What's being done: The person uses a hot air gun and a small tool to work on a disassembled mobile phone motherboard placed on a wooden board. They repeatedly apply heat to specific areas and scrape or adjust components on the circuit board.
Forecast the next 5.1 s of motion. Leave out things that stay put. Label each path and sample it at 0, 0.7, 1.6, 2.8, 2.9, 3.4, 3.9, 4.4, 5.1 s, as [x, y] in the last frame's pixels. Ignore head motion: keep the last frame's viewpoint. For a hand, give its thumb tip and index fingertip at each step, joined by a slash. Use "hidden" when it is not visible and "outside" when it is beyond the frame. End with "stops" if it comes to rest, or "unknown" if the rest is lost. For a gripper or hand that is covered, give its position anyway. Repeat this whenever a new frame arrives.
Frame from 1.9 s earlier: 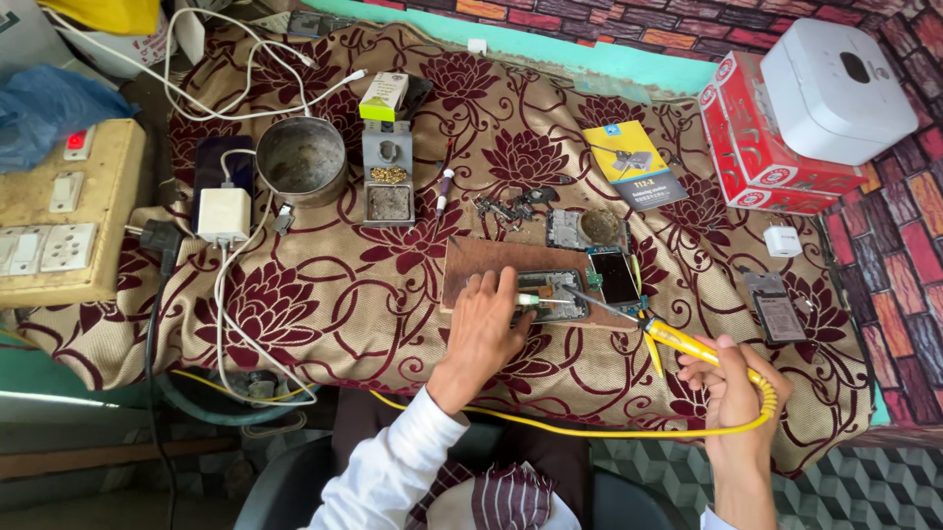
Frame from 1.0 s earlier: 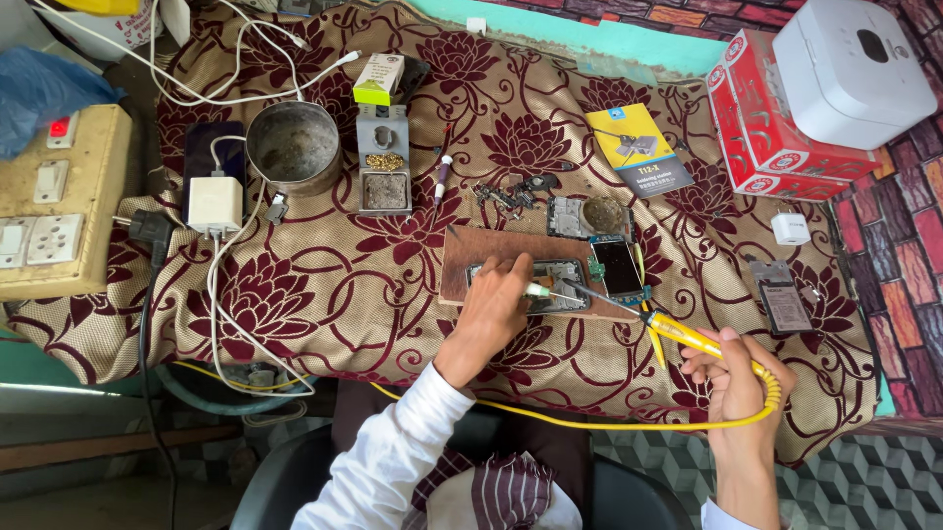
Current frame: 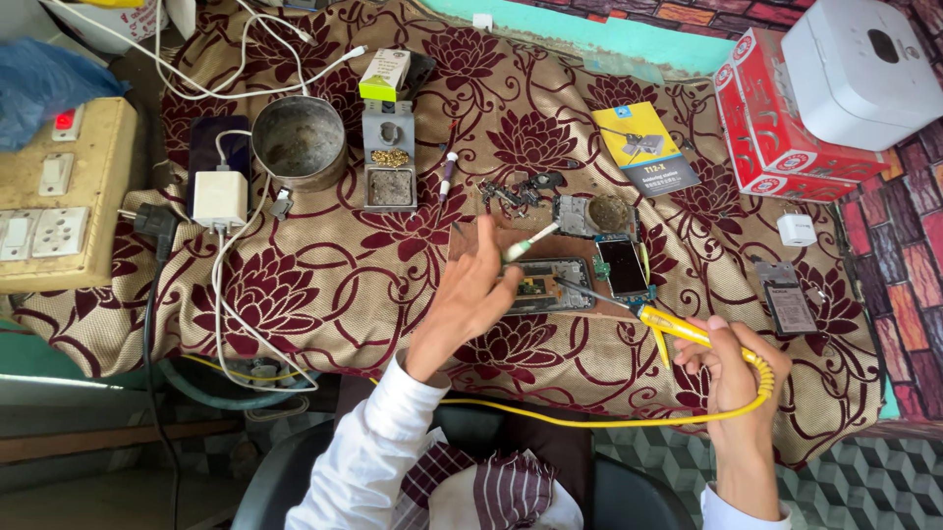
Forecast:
yellow soldering iron: [667, 324] [650, 312] [631, 298] [624, 306] [625, 307] [631, 306] [625, 309] stops
green and white screwdriver: [519, 250] [491, 260] [513, 255] stops
left hand: [509, 262]/[493, 230] [507, 268]/[500, 245] [525, 258]/[516, 249] stops
right hand: [715, 323]/[691, 326] [688, 302]/[670, 305] [652, 287]/[656, 302] [629, 304]/[633, 307] [632, 306]/[638, 313] [646, 302]/[652, 315] [641, 307]/[647, 320] stops

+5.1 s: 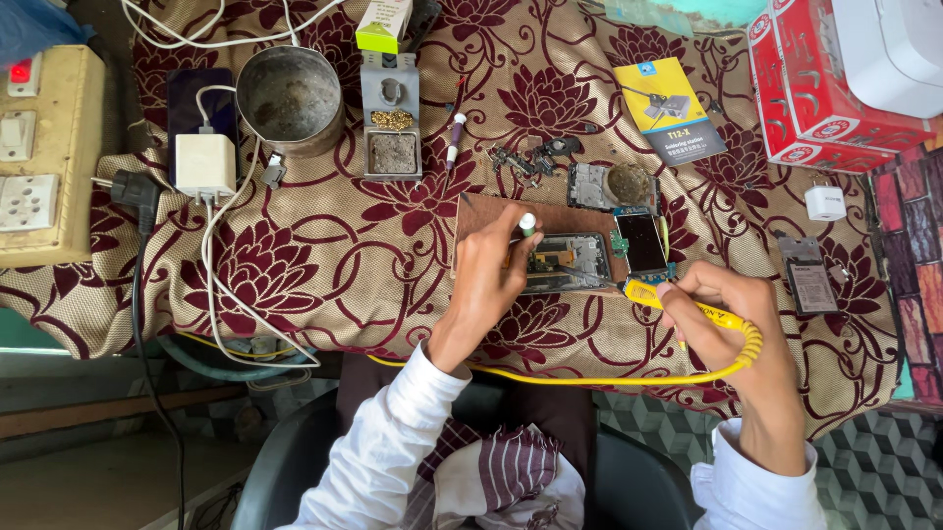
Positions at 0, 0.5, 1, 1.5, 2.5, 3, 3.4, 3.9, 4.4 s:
yellow soldering iron: [651, 297] [649, 295] [650, 296] [655, 293] [679, 293] [658, 298] stops
right hand: [665, 295]/[673, 313] [665, 298]/[674, 315] [665, 296]/[674, 313] [667, 292]/[679, 314] [701, 296]/[699, 308] [677, 298]/[681, 318] [677, 299]/[679, 318] [669, 302]/[677, 318] [674, 298]/[688, 317]

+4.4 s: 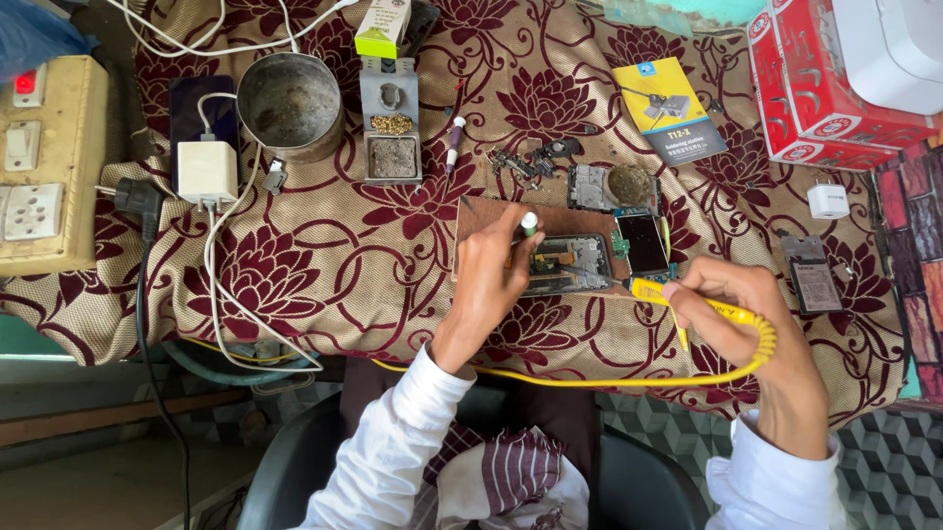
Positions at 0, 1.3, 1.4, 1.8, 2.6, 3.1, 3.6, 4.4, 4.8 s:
yellow soldering iron: [659, 293] [660, 275] [658, 275] [658, 277] [667, 275] [669, 276] [666, 276] [660, 268] [660, 269]
right hand: [675, 298]/[690, 317] [675, 277]/[689, 293] [672, 279]/[686, 294] [668, 286]/[678, 294] [683, 270]/[692, 289] [684, 269]/[692, 291] [676, 275]/[687, 294] [668, 270]/[685, 285] [671, 272]/[683, 285]

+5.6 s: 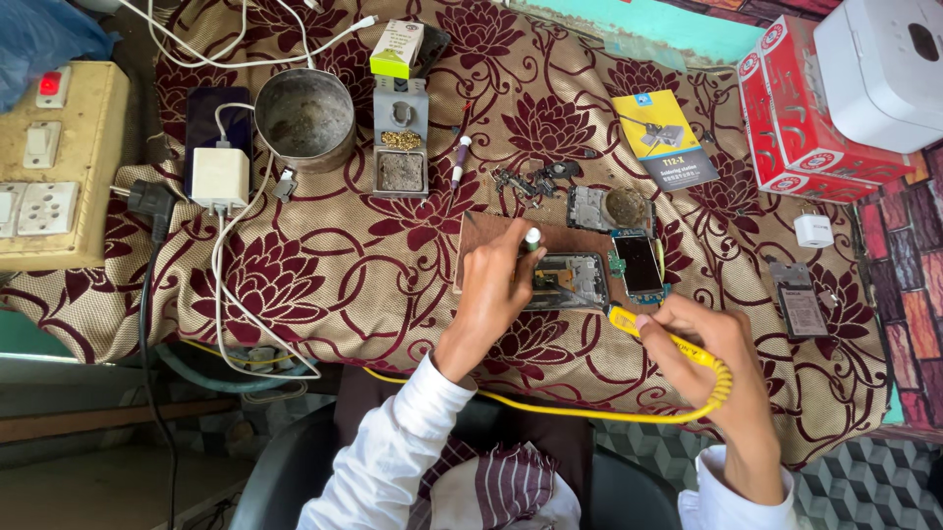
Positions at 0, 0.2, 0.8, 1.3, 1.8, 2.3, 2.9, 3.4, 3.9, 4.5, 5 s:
yellow soldering iron: [637, 327] [622, 335] [580, 367] [577, 360] [605, 330] [604, 330] [606, 337] [601, 344] [582, 361] [583, 371] [578, 372]
right hand: [646, 326]/[659, 339] [629, 339]/[640, 344] [577, 383]/[579, 374] [574, 373]/[584, 376] [610, 332]/[629, 341] [602, 339]/[619, 341] [604, 342]/[619, 345] [603, 350]/[616, 353] [578, 373]/[588, 378] [583, 383]/[592, 386] [573, 383]/[583, 388]

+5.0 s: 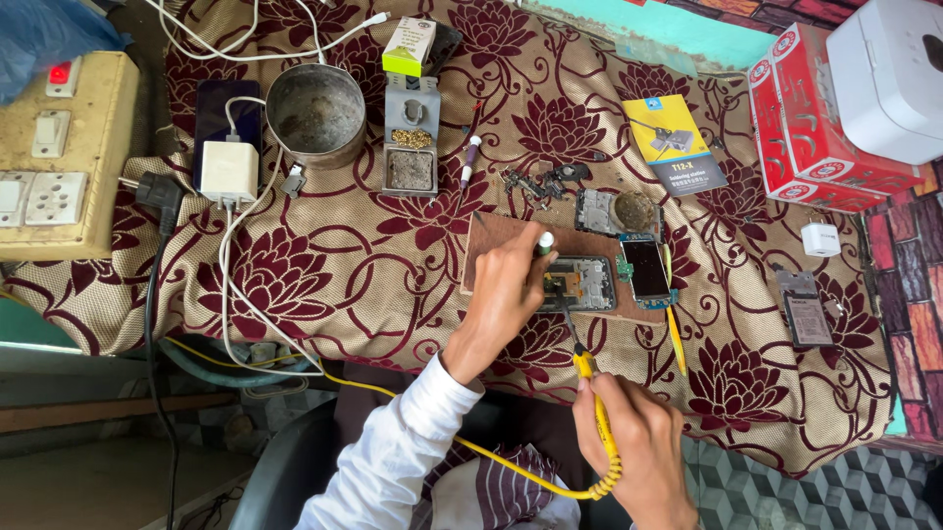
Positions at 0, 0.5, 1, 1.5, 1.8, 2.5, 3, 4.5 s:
yellow soldering iron: [588, 375] [583, 368] [605, 364] [627, 380] [620, 381] [610, 391] [607, 392] [616, 389]
green and white screwdriver: [544, 246] [544, 246] [545, 250] [549, 256] [546, 255] [533, 257] [535, 262] [530, 278]
left hand: [543, 255]/[546, 242] [544, 258]/[546, 239] [548, 257]/[548, 246] [558, 258]/[555, 250] [557, 257]/[555, 251] [546, 261]/[540, 253] [547, 265]/[539, 258] [544, 280]/[535, 271]
right hand: [583, 387]/[593, 392] [578, 378]/[589, 382] [606, 372]/[618, 385] [635, 385]/[646, 400] [627, 388]/[634, 396] [621, 399]/[630, 407] [616, 399]/[626, 408] [622, 398]/[634, 408]

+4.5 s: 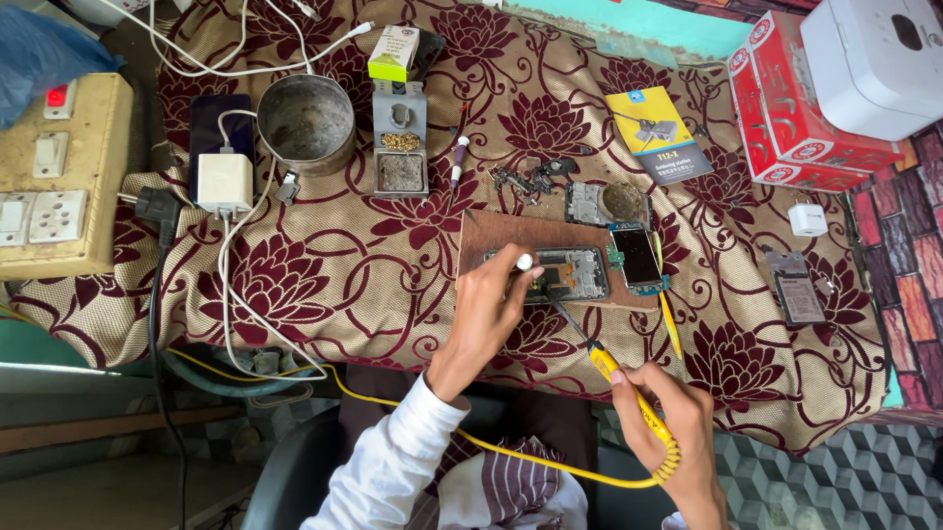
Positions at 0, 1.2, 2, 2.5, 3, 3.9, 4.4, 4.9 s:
yellow soldering iron: [611, 370] [614, 347] [627, 327] [634, 294] [638, 288] stops
right hand: [618, 378]/[629, 387] [625, 354]/[631, 363] [642, 326]/[646, 350] [641, 296]/[644, 308] [645, 282]/[659, 306] [657, 268]/[663, 289] [654, 278]/[659, 293] [648, 289]/[648, 290]

